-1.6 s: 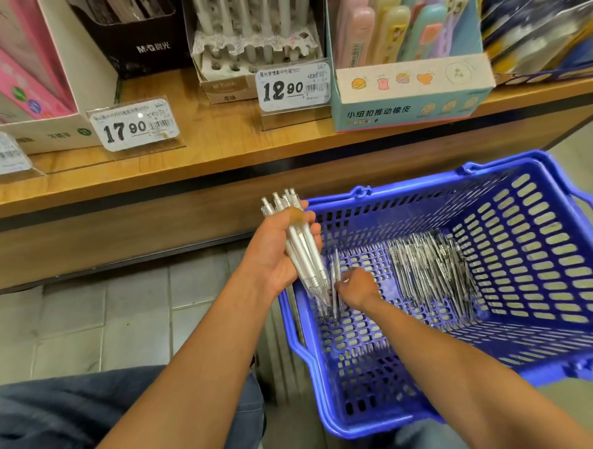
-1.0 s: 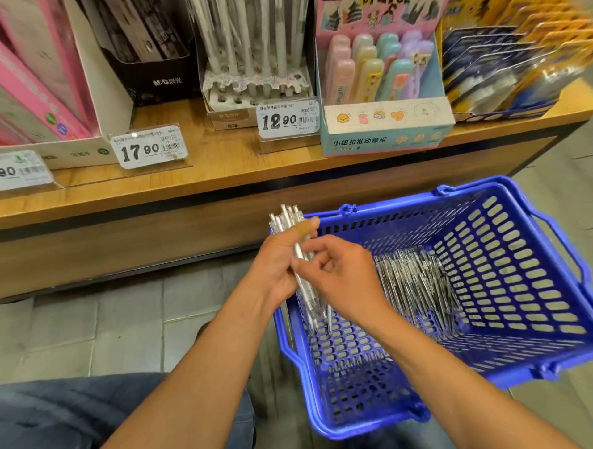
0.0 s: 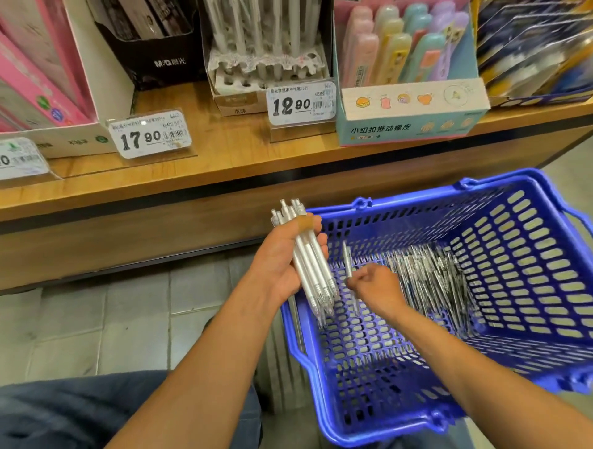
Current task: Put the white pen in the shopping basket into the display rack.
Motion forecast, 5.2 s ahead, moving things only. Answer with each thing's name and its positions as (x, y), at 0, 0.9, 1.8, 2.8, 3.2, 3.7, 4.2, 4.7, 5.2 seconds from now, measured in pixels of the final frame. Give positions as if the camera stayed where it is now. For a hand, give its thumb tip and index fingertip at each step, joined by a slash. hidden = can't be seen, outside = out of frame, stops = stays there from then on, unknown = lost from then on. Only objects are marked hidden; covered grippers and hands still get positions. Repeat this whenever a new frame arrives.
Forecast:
bunch of white pens: (307, 260) (296, 255) (306, 255) (280, 249) (285, 254) (294, 250) (286, 246) (282, 249) (277, 256)
white pen: hidden (342, 278) (328, 228) hidden hidden hidden hidden hidden hidden
white pen: hidden hidden hidden (318, 298) (327, 289) (311, 240) hidden hidden hidden
white pen: hidden hidden hidden hidden hidden (318, 313) (318, 313) (317, 309) (339, 282)
left hand: (325, 224)/(322, 223) (310, 223)/(304, 211) (324, 207)/(328, 224) (293, 222)/(290, 209) (301, 224)/(297, 211) (308, 211)/(321, 218) (306, 221)/(302, 220) (300, 224)/(301, 221) (302, 237)/(299, 235)
right hand: (346, 279)/(353, 282) (335, 280)/(339, 280) (344, 248)/(341, 244) (320, 299)/(326, 295) (324, 294)/(331, 289) (312, 241)/(313, 233) (343, 240)/(341, 250) (317, 291)/(317, 295) (333, 273)/(330, 285)

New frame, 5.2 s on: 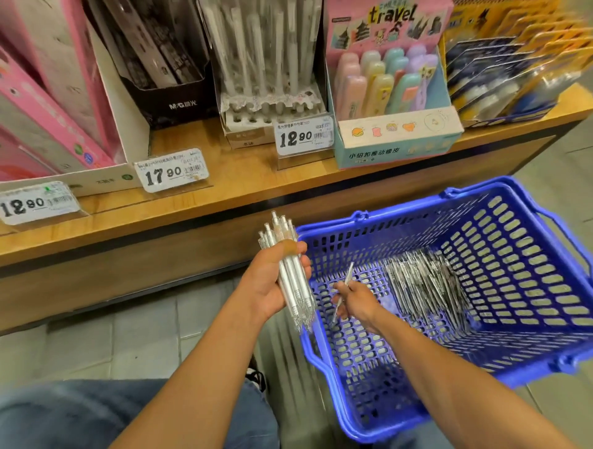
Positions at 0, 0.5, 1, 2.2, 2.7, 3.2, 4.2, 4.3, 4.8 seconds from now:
white pen: (343, 292) (402, 294) hidden hidden hidden hidden hidden hidden hidden
right hand: (337, 284)/(334, 296) (391, 267)/(390, 295) unknown

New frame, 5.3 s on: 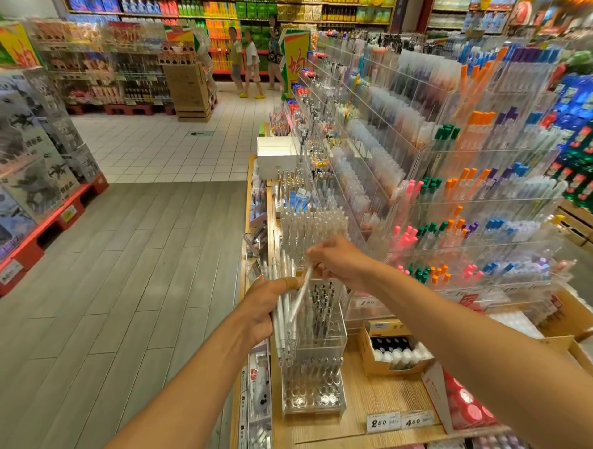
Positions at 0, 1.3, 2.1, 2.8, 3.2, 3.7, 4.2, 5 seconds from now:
bunch of white pens: (282, 313) (272, 308) (277, 311) (275, 313) (272, 313) (270, 313) (275, 308) (272, 304)
white pen: (301, 292) (305, 237) hidden hidden hidden hidden hidden hidden
white pen: hidden hidden (289, 300) (309, 219) (304, 227) (297, 237) (298, 241) hidden
left hand: (305, 287)/(307, 291) (290, 290)/(292, 289) (295, 288)/(303, 289) (292, 296)/(292, 289) (289, 296)/(290, 290) (287, 297)/(289, 291) (290, 293)/(292, 288) (288, 277)/(292, 272)
right hand: (309, 256)/(310, 264) (308, 222)/(302, 217) (287, 261)/(288, 267) (309, 191)/(310, 193) (300, 202)/(301, 201) (294, 221)/(297, 220) (292, 224)/(294, 219) (300, 224)/(298, 231)

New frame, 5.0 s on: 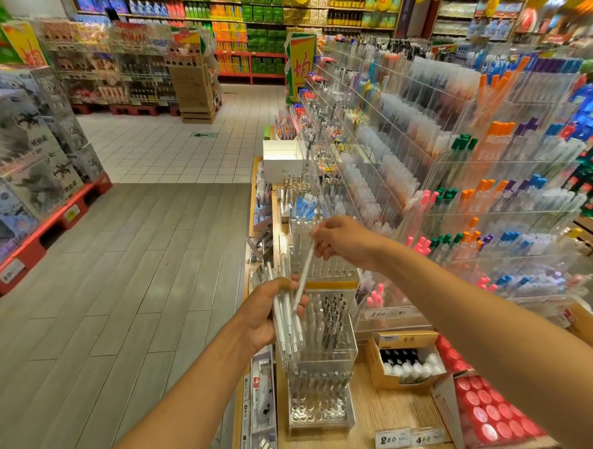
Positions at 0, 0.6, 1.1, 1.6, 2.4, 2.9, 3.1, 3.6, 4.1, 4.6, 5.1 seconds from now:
bunch of white pens: (284, 318) (275, 320) (278, 322) (276, 315) (269, 318) (277, 316) (280, 316) (302, 332) (308, 330) (309, 331) (314, 331)
white pen: (305, 273) (306, 233) (300, 250) hidden hidden hidden hidden hidden hidden hidden hidden
white pen: hidden hidden hidden (290, 287) (298, 240) (294, 250) hidden hidden hidden hidden hidden
white pen: hidden hidden hidden hidden hidden hidden hidden (318, 312) (371, 238) (357, 254) hidden
left hand: (301, 290)/(304, 284) (290, 302)/(291, 302) (293, 305)/(296, 303) (297, 293)/(303, 294) (280, 293)/(288, 295) (287, 296)/(301, 297) (296, 298)/(306, 297) (318, 311)/(328, 307) (324, 307)/(326, 301) (323, 304)/(326, 302) (328, 307)/(333, 307)
right hand: (313, 235)/(311, 242) (309, 210)/(307, 211) (300, 230)/(296, 223) (297, 257)/(295, 260) (301, 213)/(299, 212) (291, 233)/(288, 226) (291, 240)/(290, 236) (315, 279)/(321, 290) (378, 216)/(378, 218) (355, 241)/(358, 236) (337, 281)/(347, 295)

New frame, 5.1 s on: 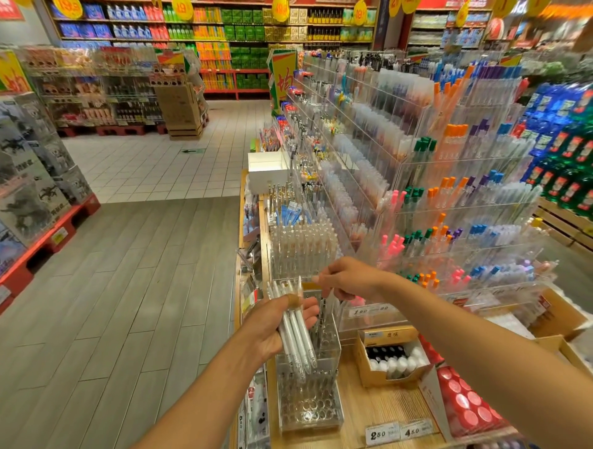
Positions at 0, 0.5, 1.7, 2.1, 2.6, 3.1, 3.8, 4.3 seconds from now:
white pen: hidden (305, 304) (322, 253) (322, 252) hidden hidden hidden hidden
right hand: (313, 280)/(323, 293) (303, 277)/(309, 285) (320, 242)/(324, 236) (321, 242)/(326, 232) (325, 253)/(330, 243) (334, 245)/(334, 237) (303, 268)/(311, 270) (318, 240)/(318, 247)

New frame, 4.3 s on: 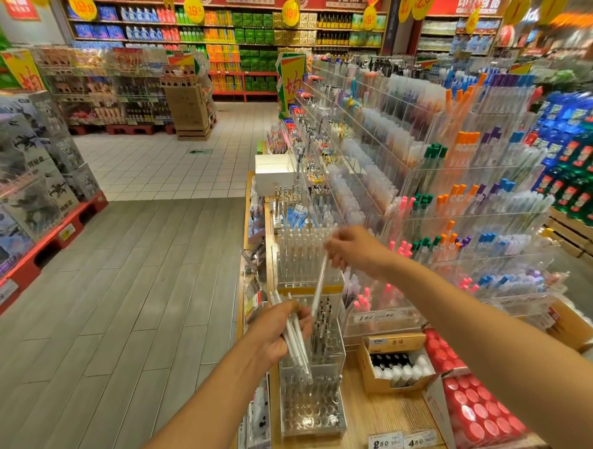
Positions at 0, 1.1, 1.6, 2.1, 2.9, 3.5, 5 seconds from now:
white pen: (321, 280) (325, 245) (320, 259) hidden hidden hidden hidden
white pen: hidden hidden (298, 327) (306, 326) (320, 251) (313, 260) hidden
left hand: (307, 311)/(310, 313) (302, 314)/(306, 311) (302, 309)/(311, 314) (309, 303)/(318, 306) (295, 304)/(302, 305) (293, 301)/(300, 304) (302, 296)/(309, 302)
right hand: (326, 244)/(326, 251) (326, 224)/(327, 222) (320, 245)/(321, 243) (296, 285)/(306, 300) (320, 224)/(322, 224) (312, 243)/(311, 244) (321, 227)/(319, 227)

